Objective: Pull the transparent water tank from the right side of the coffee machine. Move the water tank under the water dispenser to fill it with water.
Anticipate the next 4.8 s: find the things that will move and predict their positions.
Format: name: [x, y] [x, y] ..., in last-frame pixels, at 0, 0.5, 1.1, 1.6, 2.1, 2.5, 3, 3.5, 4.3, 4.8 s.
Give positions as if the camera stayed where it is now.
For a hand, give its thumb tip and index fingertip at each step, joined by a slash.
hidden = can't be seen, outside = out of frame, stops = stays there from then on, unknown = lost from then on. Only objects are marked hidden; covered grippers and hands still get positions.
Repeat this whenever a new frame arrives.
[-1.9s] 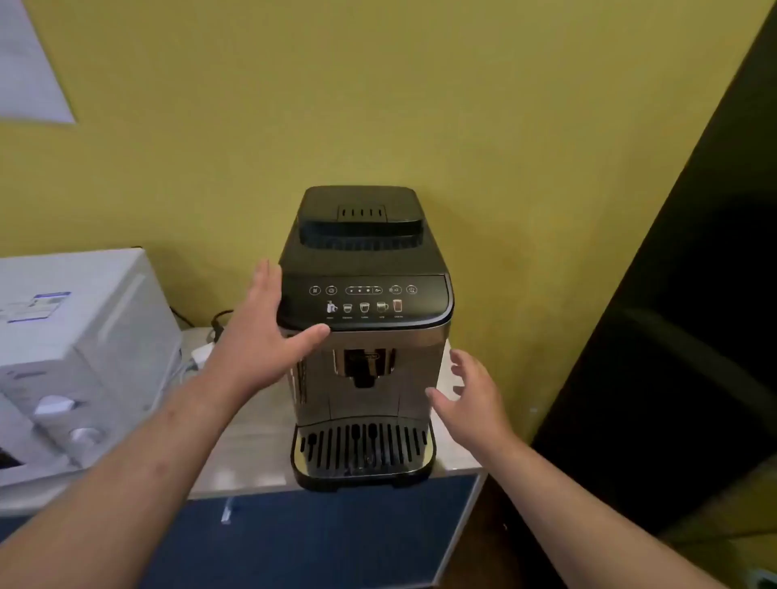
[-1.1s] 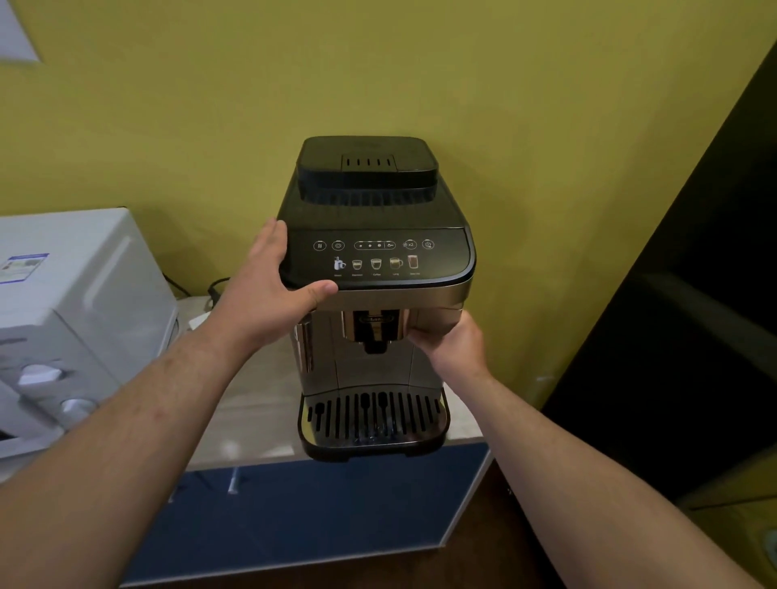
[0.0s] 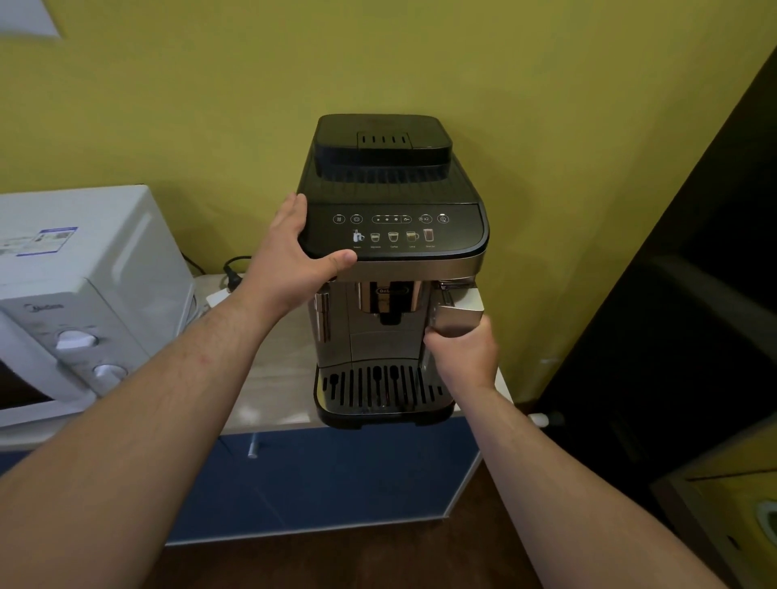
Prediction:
transparent water tank with silver front: [452, 323] [456, 331] [461, 339] [466, 357] [491, 398] [522, 436] [636, 537] [753, 515] [666, 375] [599, 325]
clear flat water tank lid: [456, 284] [456, 290] [458, 297] [462, 310] [476, 341] [503, 387] [571, 433] [635, 397] [503, 370] [463, 344]
left hand: [350, 249]/[298, 189] [350, 250]/[298, 189] [349, 250]/[297, 190] [349, 249]/[297, 190] [349, 250]/[299, 198] [437, 349]/[427, 353] [614, 455]/[597, 469] [694, 416]/[703, 435] [554, 381]/[515, 378] [493, 337]/[455, 336]
right hand: [425, 328]/[458, 316] [428, 345]/[462, 332] [425, 355]/[463, 345] [433, 397]/[475, 375] [459, 469]/[507, 438] [498, 558]/[577, 528] outside outside [686, 477]/[728, 428] [611, 393]/[644, 356]

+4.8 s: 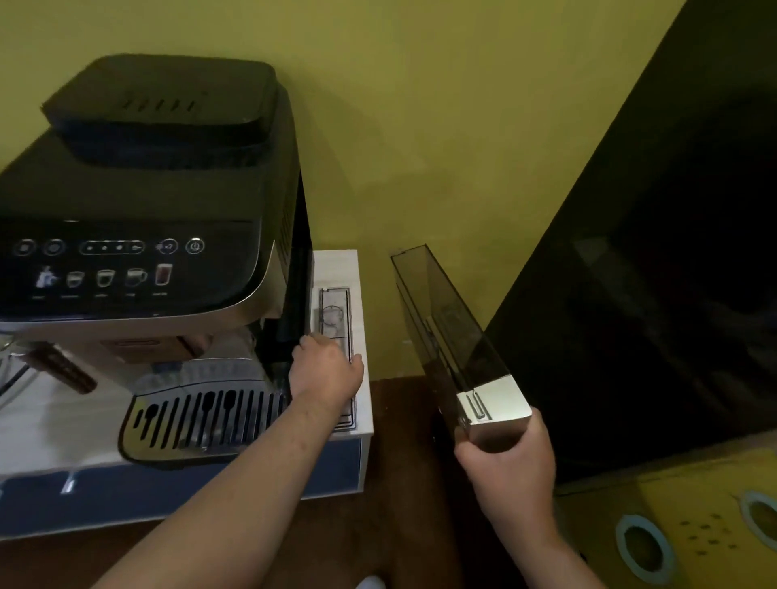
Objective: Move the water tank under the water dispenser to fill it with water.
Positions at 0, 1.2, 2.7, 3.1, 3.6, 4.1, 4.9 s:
transparent water tank with silver front: [452, 358] [487, 534] hidden hidden hidden outside outside
clear flat water tank lid: [335, 352] outside stops
left hand: [356, 353]/[318, 349] [340, 369]/[372, 371] unknown
right hand: [451, 442]/[491, 403] outside unknown

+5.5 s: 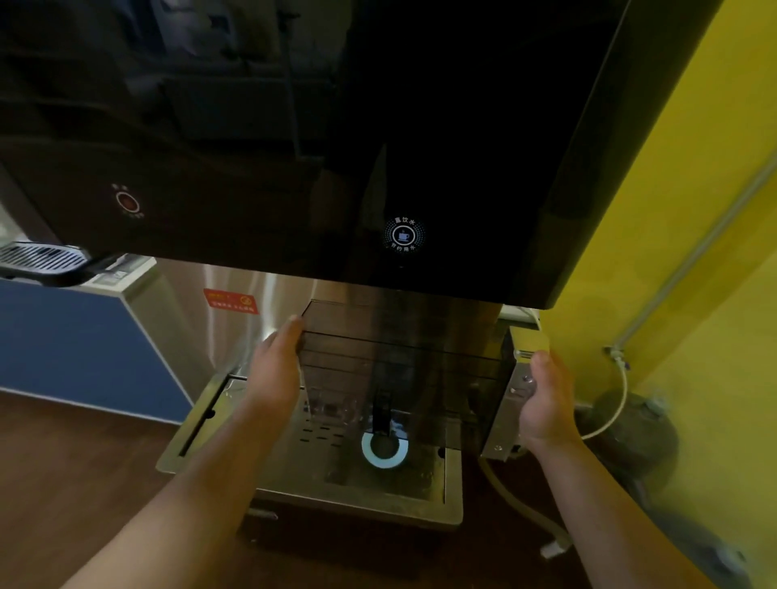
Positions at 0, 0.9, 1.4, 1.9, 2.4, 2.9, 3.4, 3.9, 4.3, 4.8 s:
transparent water tank with silver front: [409, 379] [433, 378] [405, 374] stops
left hand: [296, 320]/[317, 331] [418, 319]/[388, 229] [294, 319]/[322, 325] [304, 317]/[324, 315] [309, 316]/[327, 318] stops
right hand: [534, 353]/[518, 368] [531, 344]/[516, 358] [522, 341]/[509, 359] [525, 342]/[509, 357] [529, 341]/[515, 358] [531, 341]/[513, 357] [527, 339]/[511, 356] [530, 346]/[513, 366] stops

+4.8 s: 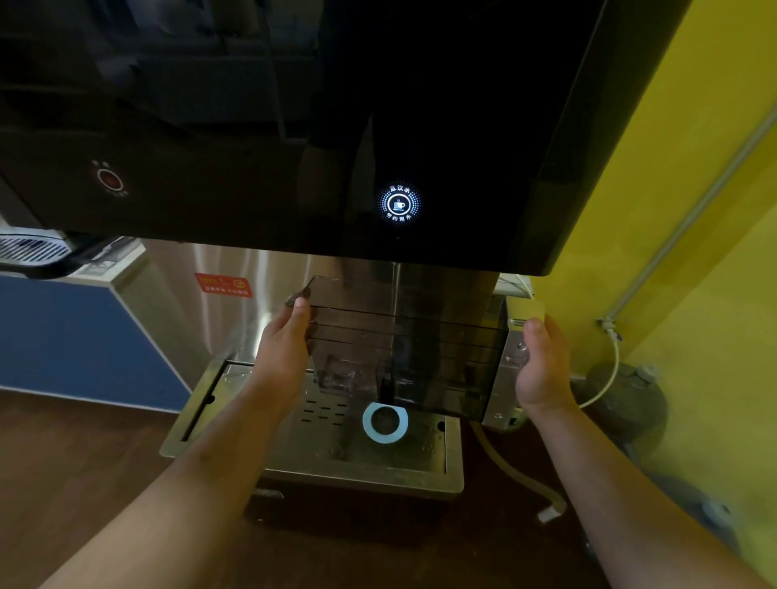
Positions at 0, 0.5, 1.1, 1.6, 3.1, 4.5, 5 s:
transparent water tank with silver front: [409, 351] [408, 350] [407, 349] [407, 349] [410, 342] [398, 372] [295, 454]
left hand: [305, 301]/[325, 301] [302, 300]/[322, 300] [302, 297]/[322, 297] [302, 296]/[323, 297] [286, 297]/[297, 305] [273, 328]/[296, 329] [122, 445]/[160, 431]
right hand: [530, 315]/[514, 336] [527, 314]/[509, 327] [525, 311]/[511, 333] [525, 310]/[508, 329] [522, 310]/[515, 327] [498, 334]/[496, 346] [406, 388]/[394, 383]

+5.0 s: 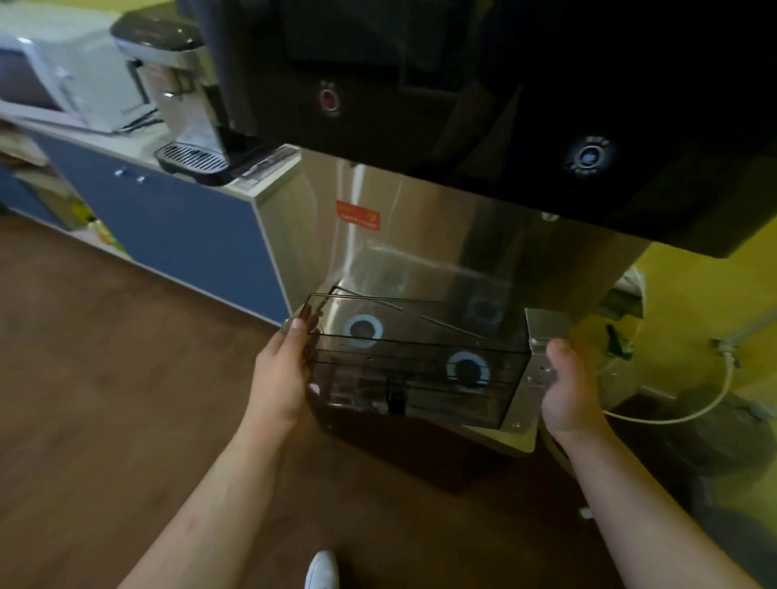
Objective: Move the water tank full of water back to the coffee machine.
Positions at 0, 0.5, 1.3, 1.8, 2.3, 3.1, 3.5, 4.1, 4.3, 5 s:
transparent water tank with silver front: [427, 362] [218, 370] [53, 279] [76, 193] [116, 136] [141, 106] [143, 101] [155, 116] stops
clear flat water tank lid: [267, 166] [267, 166] [267, 166] [267, 166] [267, 166] [267, 166] [267, 166] [266, 162] [268, 165] [274, 125]
left hand: [299, 317]/[323, 315] [65, 360]/[88, 338] outside outside [41, 129]/[54, 119] [90, 105]/[97, 90] [109, 103]/[103, 83] [117, 111]/[111, 91] [116, 111]/[110, 88] [117, 113]/[116, 91]
right hand: [542, 332]/[521, 328] [317, 326]/[322, 330] [155, 235]/[173, 241] [152, 171]/[153, 168] [181, 134]/[183, 122] [189, 103]/[198, 94] [194, 102]/[199, 87] [257, 155]/[262, 159] [261, 158]/[266, 164] [268, 124]/[261, 128]

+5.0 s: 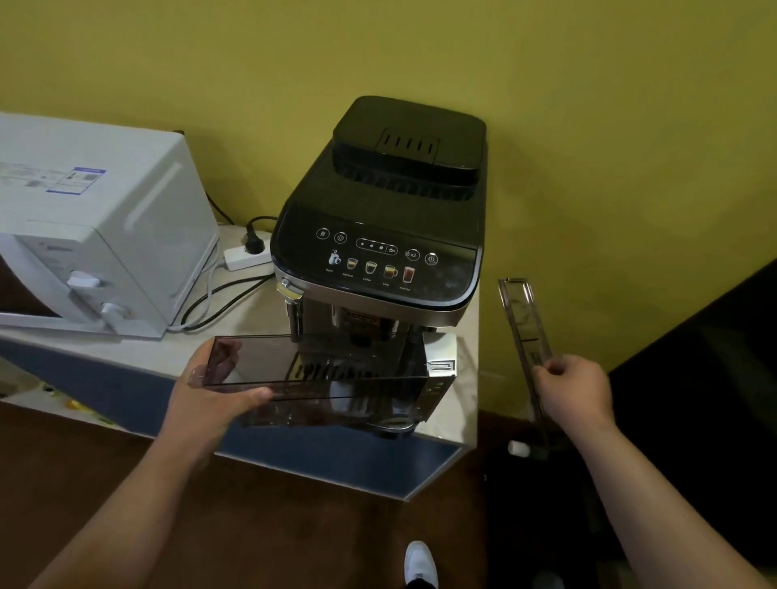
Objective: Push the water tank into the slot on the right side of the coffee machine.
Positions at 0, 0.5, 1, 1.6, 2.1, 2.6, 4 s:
transparent water tank with silver front: [328, 381] [346, 386] [339, 397] [340, 396] [333, 401] [335, 401] [351, 394]
clear flat water tank lid: [535, 358] [562, 330] [336, 361] [339, 360] [338, 362] [340, 364] [333, 372]
left hand: [268, 398]/[247, 344] [281, 401]/[260, 349] [285, 409]/[266, 357] [286, 406]/[263, 352] [284, 409]/[263, 354] [283, 407]/[264, 358] [279, 404]/[268, 346]
right hand: [537, 365]/[540, 382] [569, 367]/[570, 357] [362, 365]/[367, 376] [350, 361]/[354, 373] [345, 368]/[349, 375] [348, 368]/[350, 368] [450, 442]/[438, 382]

